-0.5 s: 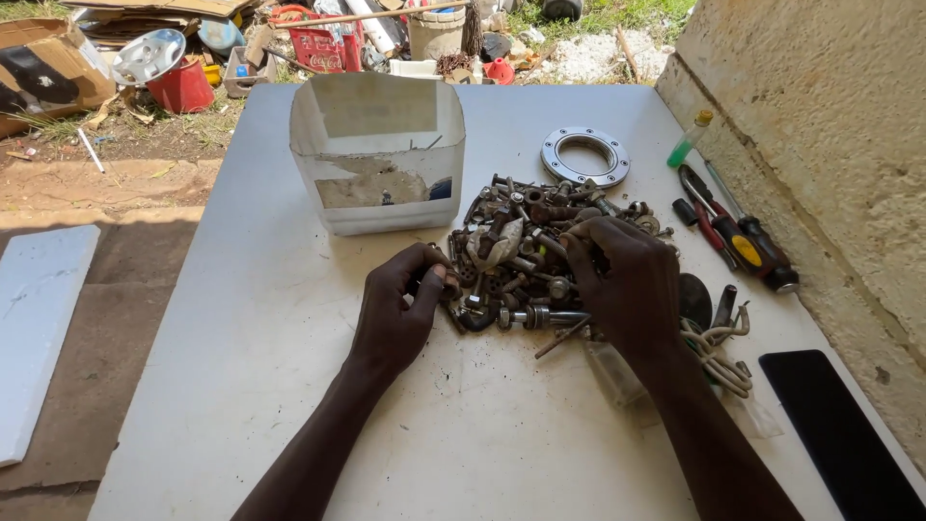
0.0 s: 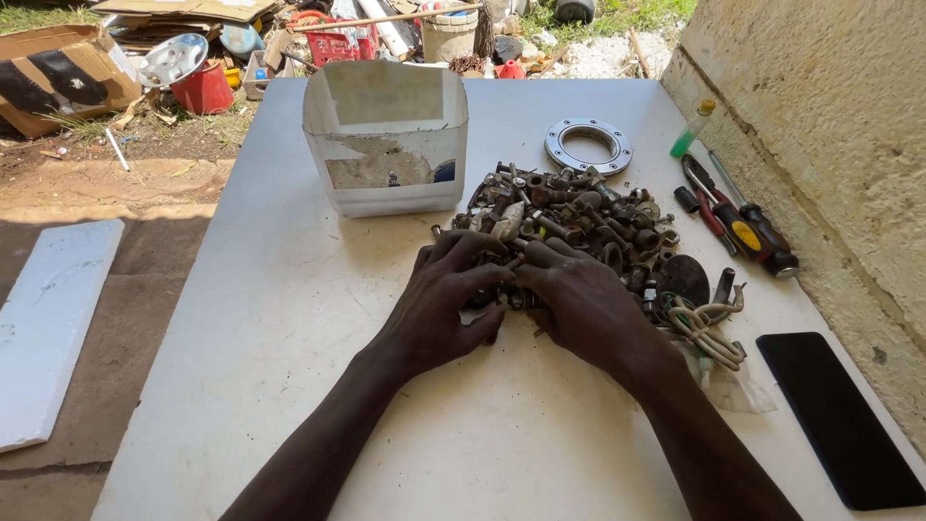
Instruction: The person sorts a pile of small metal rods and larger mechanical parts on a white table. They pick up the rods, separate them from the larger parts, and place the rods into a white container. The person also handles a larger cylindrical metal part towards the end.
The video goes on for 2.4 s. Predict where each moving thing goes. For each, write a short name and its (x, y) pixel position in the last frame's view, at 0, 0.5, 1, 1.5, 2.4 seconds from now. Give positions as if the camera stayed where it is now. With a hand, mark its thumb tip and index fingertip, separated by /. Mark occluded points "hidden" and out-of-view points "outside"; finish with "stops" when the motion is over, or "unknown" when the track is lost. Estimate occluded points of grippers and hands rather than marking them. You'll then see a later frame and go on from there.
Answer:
shiny cylindrical metal shaft: (525, 287) (508, 281) (479, 247) (491, 245) (472, 254)
left hand: (503, 308)/(511, 284) (487, 288)/(497, 275) (425, 228)/(441, 222) (460, 251)/(461, 230) (451, 240)/(464, 230)
right hand: (525, 310)/(512, 280) (508, 298)/(505, 261) (537, 252)/(524, 229) (512, 262)/(514, 242) (507, 255)/(505, 322)

